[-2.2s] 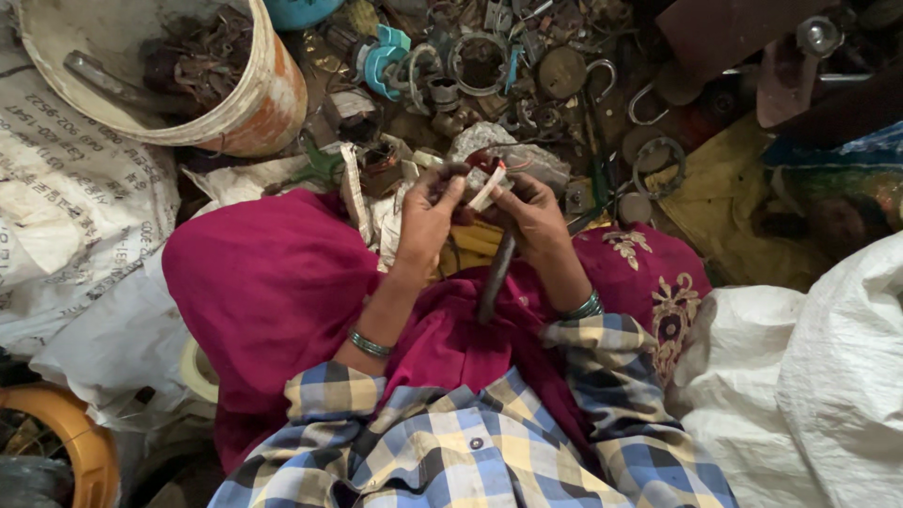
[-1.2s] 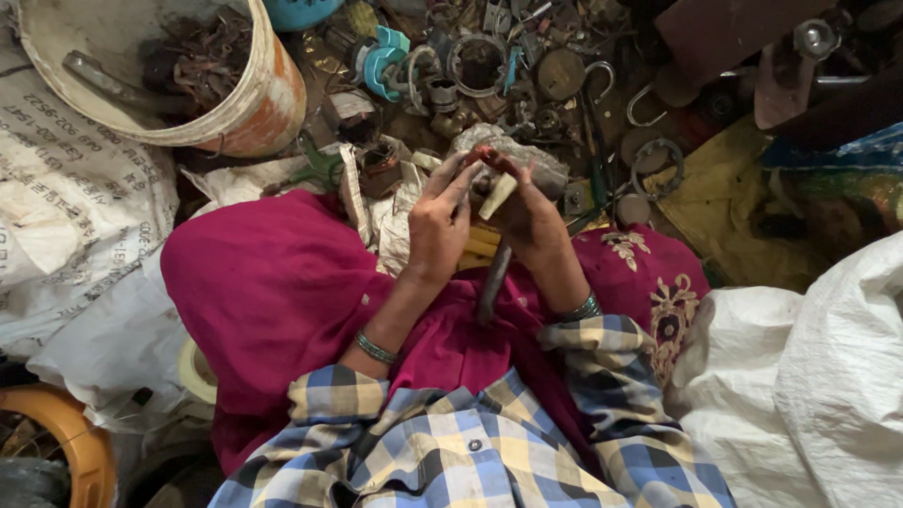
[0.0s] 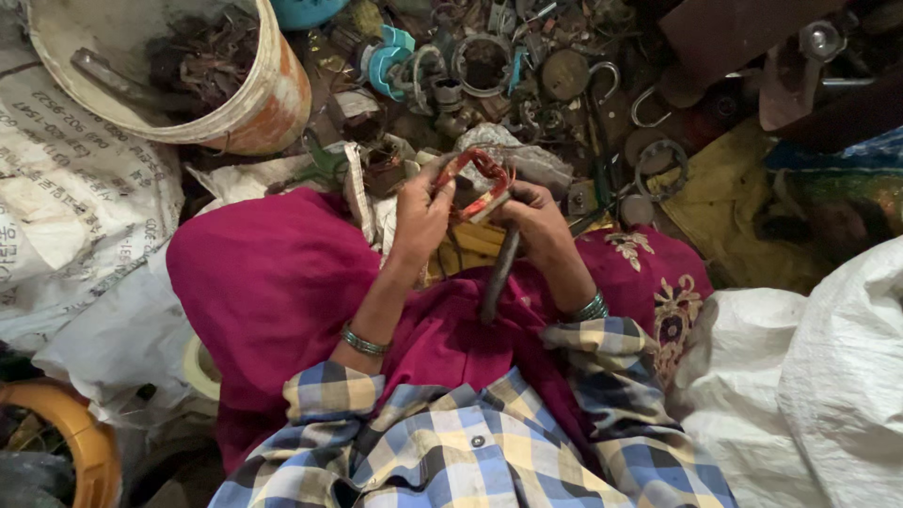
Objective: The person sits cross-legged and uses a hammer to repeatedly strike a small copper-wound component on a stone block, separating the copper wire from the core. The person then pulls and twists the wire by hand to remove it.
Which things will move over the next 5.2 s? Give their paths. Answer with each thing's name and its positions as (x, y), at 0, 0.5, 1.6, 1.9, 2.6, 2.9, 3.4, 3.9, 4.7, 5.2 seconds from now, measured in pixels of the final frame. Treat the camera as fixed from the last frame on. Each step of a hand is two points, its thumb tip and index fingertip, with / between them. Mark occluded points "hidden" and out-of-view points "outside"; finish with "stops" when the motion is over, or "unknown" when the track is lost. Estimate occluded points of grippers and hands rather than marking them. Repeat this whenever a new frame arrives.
copper wire coil: (473, 185) (468, 185) (465, 178) (451, 179) (423, 161) (422, 179) (475, 194) (468, 182) (498, 207) (505, 221)
cream insulation strip: (490, 209) (556, 174) hidden hidden hidden hidden hidden hidden hidden hidden
left hand: (452, 178)/(459, 156) (458, 187)/(462, 178) (436, 171)/(464, 177) (432, 161)/(445, 158) (412, 167)/(436, 166) (398, 165)/(437, 178) (455, 170)/(489, 189) (482, 188)/(492, 192) (512, 212)/(519, 211) (518, 222)/(524, 223)
right hand: (497, 208)/(486, 196) (561, 168)/(558, 157) (579, 153)/(562, 153) (589, 151)/(576, 148) (550, 161)/(554, 137) (529, 165)/(522, 157) (543, 159)/(527, 158) (560, 154)/(540, 156) (552, 166)/(542, 162) (557, 162)/(554, 166)

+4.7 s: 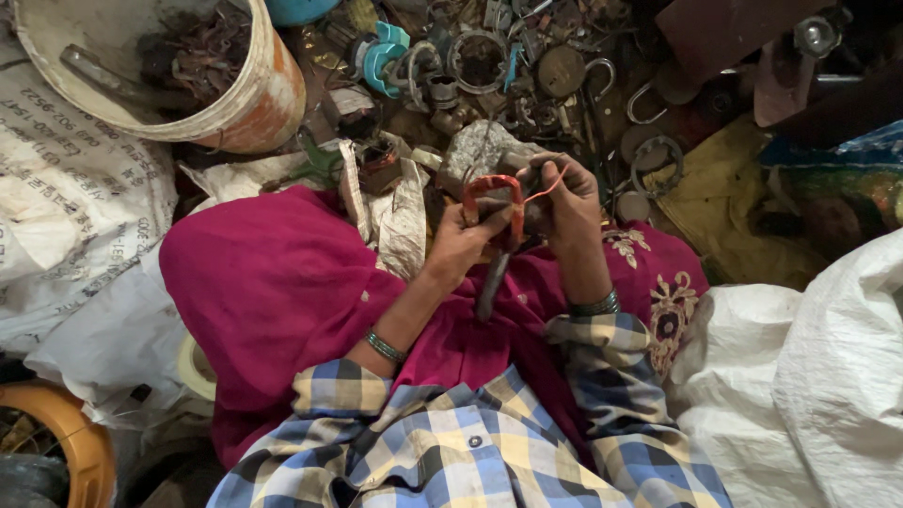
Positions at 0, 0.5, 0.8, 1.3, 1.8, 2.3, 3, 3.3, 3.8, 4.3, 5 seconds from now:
copper wire coil: (494, 207) (501, 221) (492, 215) (473, 203) (489, 212) (490, 213) (499, 216) (492, 206) (472, 195) (411, 173) (441, 170)
left hand: (508, 212)/(514, 211) (514, 222)/(520, 223) (506, 216)/(511, 218) (484, 202)/(490, 201) (496, 217)/(505, 209) (493, 213)/(504, 208) (503, 210)/(510, 205) (496, 203)/(502, 198) (473, 183)/(485, 176) (382, 158)/(403, 151) (421, 162)/(444, 153)
right hand: (548, 166)/(538, 162) (553, 162)/(550, 166) (542, 161)/(537, 164) (515, 195)/(514, 188) (508, 188)/(511, 190) (506, 182)/(505, 188) (512, 181)/(508, 179) (525, 177)/(515, 180) (521, 176)/(513, 174) (477, 230)/(476, 227) (539, 168)/(527, 169)

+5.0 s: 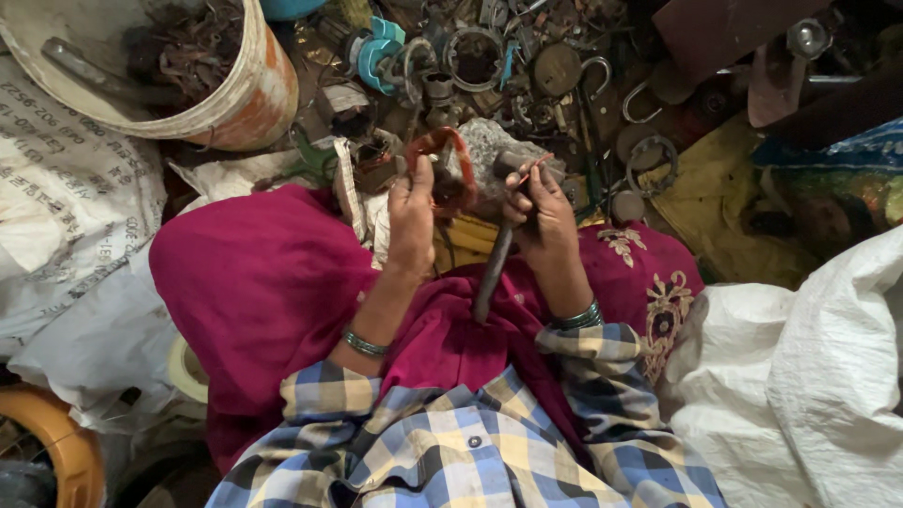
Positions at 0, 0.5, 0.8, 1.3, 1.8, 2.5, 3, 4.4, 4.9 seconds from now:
copper wire coil: (443, 169) (496, 213) (469, 199) (473, 206) (501, 254) (489, 224) (517, 254) (474, 223) (491, 266)
left hand: (423, 161)/(446, 152) (484, 202)/(506, 197) (453, 183)/(477, 174) (467, 201)/(482, 199) (502, 248)/(507, 255) (487, 219)/(493, 221) (514, 251)/(531, 241) (491, 230)/(468, 188) (503, 238)/(497, 217)
right hand: (541, 169)/(528, 170) (650, 150)/(641, 152) (650, 150)/(652, 139) (539, 173)/(512, 175) (563, 159)/(553, 157) (523, 172)/(508, 171) (674, 144)/(662, 139) (514, 192)/(508, 185) (537, 180)/(530, 179)

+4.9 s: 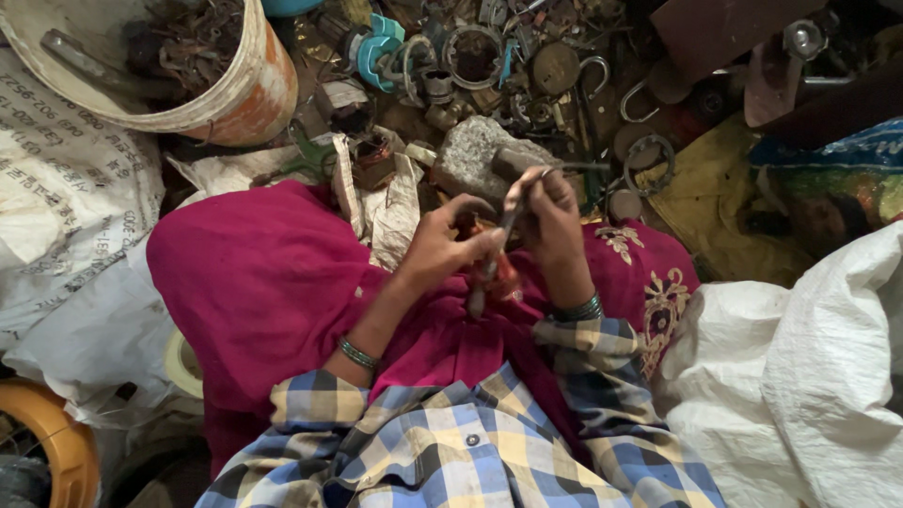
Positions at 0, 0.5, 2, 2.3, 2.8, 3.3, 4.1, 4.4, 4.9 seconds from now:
copper wire coil: (490, 265) (480, 263) (478, 228) (464, 220) (460, 223) (474, 220) (478, 283) (481, 258) (453, 237)
left hand: (501, 238)/(496, 216) (496, 233)/(495, 236) (485, 216)/(468, 197) (480, 217)/(471, 187) (474, 224)/(471, 177) (459, 200)/(461, 185) (501, 280)/(503, 284) (488, 239)/(494, 232) (468, 223)/(479, 221)
right hand: (536, 179)/(529, 178) (541, 169)/(537, 170) (514, 184)/(508, 181) (505, 188)/(497, 193) (479, 203)/(478, 195) (564, 163)/(554, 159) (555, 172)/(539, 183) (632, 153)/(634, 139) (501, 193)/(496, 176)

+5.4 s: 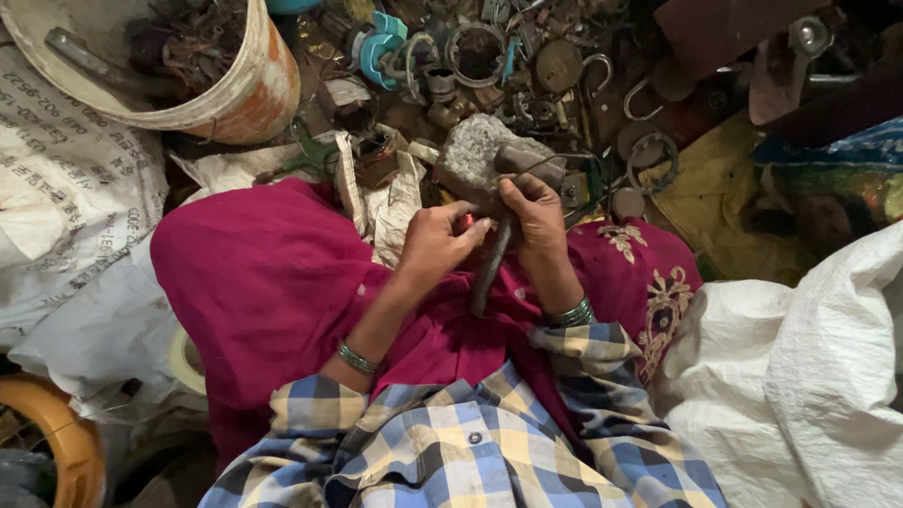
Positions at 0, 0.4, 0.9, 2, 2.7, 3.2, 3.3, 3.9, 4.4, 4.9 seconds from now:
copper wire coil: (468, 226) (469, 225) (474, 232) (485, 270) (472, 260) (483, 279) (481, 277) (454, 236) (481, 269) (482, 271)
left hand: (485, 225)/(480, 213) (487, 220)/(487, 208) (488, 216)/(488, 214) (497, 242)/(506, 238) (477, 229)/(482, 224) (495, 243)/(502, 240) (491, 237)/(498, 235) (479, 216)/(483, 216) (485, 223)/(493, 219) (487, 227)/(496, 227)
right hand: (505, 183)/(506, 179) (520, 174)/(510, 174) (570, 161)/(561, 163) (547, 163)/(544, 162) (562, 162)/(559, 155) (576, 157)/(574, 168) (576, 155)/(565, 159) (490, 197)/(484, 201) (505, 186)/(500, 184) (515, 181)/(509, 177)

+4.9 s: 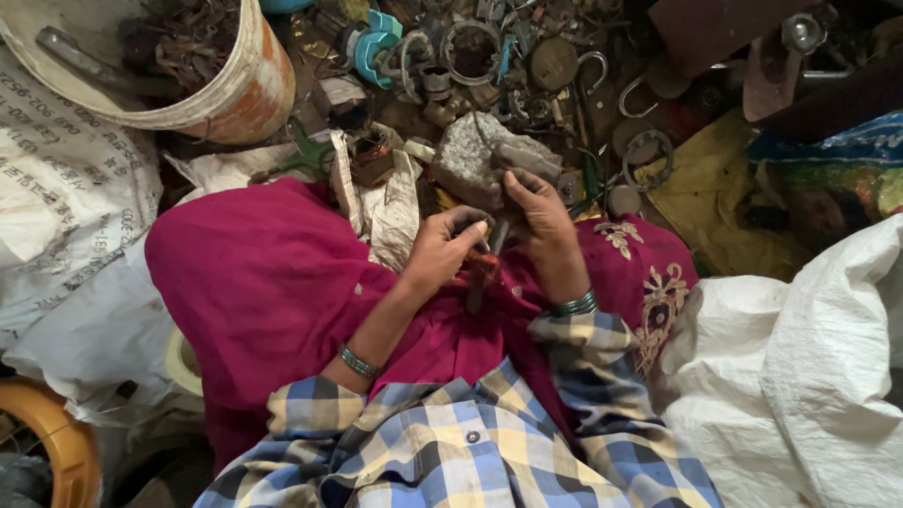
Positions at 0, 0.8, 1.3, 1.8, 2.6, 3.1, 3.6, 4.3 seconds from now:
copper wire coil: (478, 268) (482, 294) (491, 293) (490, 297) (479, 289) (434, 249) (444, 251) (445, 256)
left hand: (483, 223)/(492, 224) (497, 235)/(507, 241) (505, 239)/(510, 238) (501, 248)/(515, 251) (483, 238)/(497, 234) (436, 201)/(443, 200) (431, 212)/(435, 215) (440, 220)/(442, 228)
right hand: (511, 177)/(505, 173) (518, 174)/(510, 172) (537, 161)/(529, 160) (577, 155)/(563, 152) (569, 157)/(568, 151) (552, 178)/(559, 166) (534, 196)/(516, 203) (506, 210)/(512, 202)

